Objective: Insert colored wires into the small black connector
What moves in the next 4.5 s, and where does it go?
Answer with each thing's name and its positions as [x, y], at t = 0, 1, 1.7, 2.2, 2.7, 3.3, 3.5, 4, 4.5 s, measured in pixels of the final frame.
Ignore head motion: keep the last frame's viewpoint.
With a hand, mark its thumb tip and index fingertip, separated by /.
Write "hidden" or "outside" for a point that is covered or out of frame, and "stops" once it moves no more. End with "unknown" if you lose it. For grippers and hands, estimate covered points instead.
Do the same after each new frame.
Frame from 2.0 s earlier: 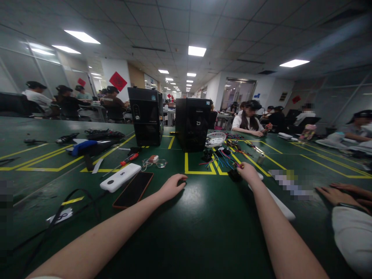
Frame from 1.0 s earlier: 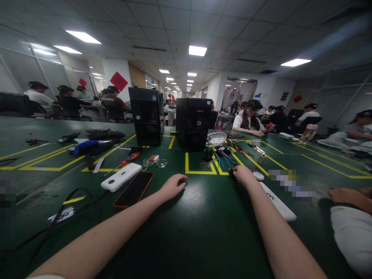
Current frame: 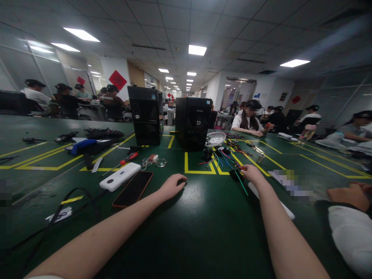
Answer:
small black connector with colored wires: [235, 174] [237, 173] [232, 174] [185, 185] stops
left hand: [185, 183]/[188, 180] [186, 184]/[188, 181] [185, 183]/[188, 181] [190, 192]/[191, 174] [189, 192]/[190, 182] [188, 192]/[188, 182] [188, 192]/[188, 181] [188, 191]/[189, 179] [185, 188]/[187, 177]
right hand: [241, 172]/[239, 169] [245, 170]/[242, 169] [237, 174]/[234, 172] [194, 187]/[188, 184] [191, 182]/[187, 182] [190, 183]/[189, 184] [189, 183]/[188, 183] [190, 186]/[186, 184] [191, 181]/[187, 181]

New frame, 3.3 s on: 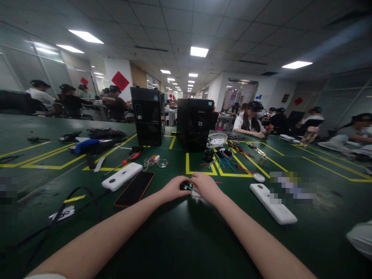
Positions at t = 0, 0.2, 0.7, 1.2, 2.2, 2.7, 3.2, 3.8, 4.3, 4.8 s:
left hand: [191, 193]/[191, 183] [190, 193]/[191, 183] [191, 192]/[191, 181] [187, 190]/[189, 178] [188, 187]/[188, 179] [189, 186]/[188, 180] [188, 185]/[187, 178] [189, 187]/[189, 179] [191, 188]/[191, 180] [187, 182]/[185, 176]

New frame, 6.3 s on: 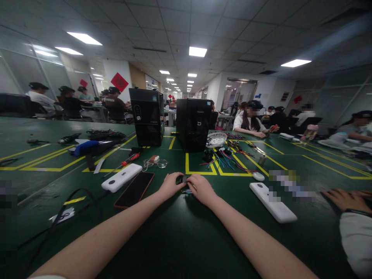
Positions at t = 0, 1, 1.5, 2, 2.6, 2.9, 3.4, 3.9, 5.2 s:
small black connector with colored wires: [183, 180] [186, 184] [185, 181] [185, 185] [186, 184] [186, 185] [187, 184] [223, 177] [239, 179]
left hand: [185, 183]/[184, 176] [183, 181]/[183, 172] [185, 186]/[187, 175] [187, 190]/[189, 176] [189, 191]/[190, 176] [188, 191]/[191, 176] [189, 191]/[191, 176] [187, 189]/[189, 175] [185, 187]/[188, 175]
right hand: [189, 183]/[186, 183] [194, 191]/[191, 188] [190, 181]/[190, 177] [188, 186]/[190, 184] [189, 187]/[191, 185] [189, 187]/[191, 185] [189, 187]/[192, 185] [221, 176]/[227, 176] [241, 174]/[242, 174]

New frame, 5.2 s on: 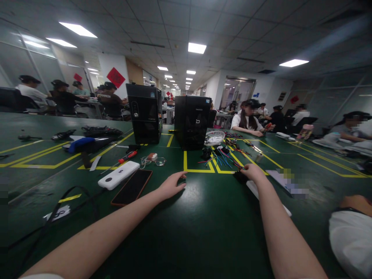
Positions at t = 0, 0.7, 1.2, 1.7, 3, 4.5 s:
small black connector with colored wires: [239, 176] [241, 176] [241, 175] [242, 175] [190, 185] [188, 186]
left hand: [185, 184]/[188, 172] [188, 185]/[191, 173] [188, 184]/[191, 173] [188, 184]/[191, 173] [189, 179]/[192, 180] [185, 176]/[190, 174]
right hand: [241, 171]/[242, 172] [242, 171]/[241, 173] [250, 172]/[245, 170] [249, 174]/[244, 172] [192, 178]/[191, 179] [194, 184]/[190, 186]

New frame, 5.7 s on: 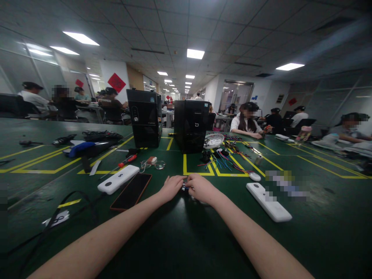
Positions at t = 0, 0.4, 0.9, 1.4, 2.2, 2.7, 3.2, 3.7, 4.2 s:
small black connector with colored wires: [185, 188] [182, 189] [181, 185] stops
left hand: [182, 180]/[187, 178] [180, 179]/[186, 178] [183, 190]/[185, 177] [184, 190]/[185, 181] [186, 188]/[187, 180] [183, 185]/[184, 178] [183, 188]/[185, 179] stops
right hand: [190, 188]/[186, 189] [182, 194]/[180, 183] [187, 189]/[183, 181] [185, 187]/[183, 186] [187, 184]/[185, 185] [185, 184]/[183, 184] [185, 184]/[182, 180] [186, 181]/[184, 181] [187, 181]/[185, 181]

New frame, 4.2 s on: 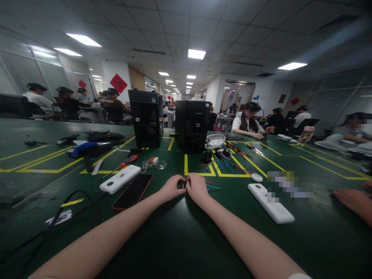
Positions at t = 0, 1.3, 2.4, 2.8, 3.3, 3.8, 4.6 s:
small black connector with colored wires: [182, 184] [180, 183] [185, 185] [181, 183] [184, 184] [187, 186] [227, 177]
right hand: [189, 181]/[187, 181] [184, 189]/[182, 189] [199, 170]/[197, 171] [185, 194]/[183, 193] [192, 200]/[188, 196] [193, 186]/[192, 189] [226, 179]/[230, 178]

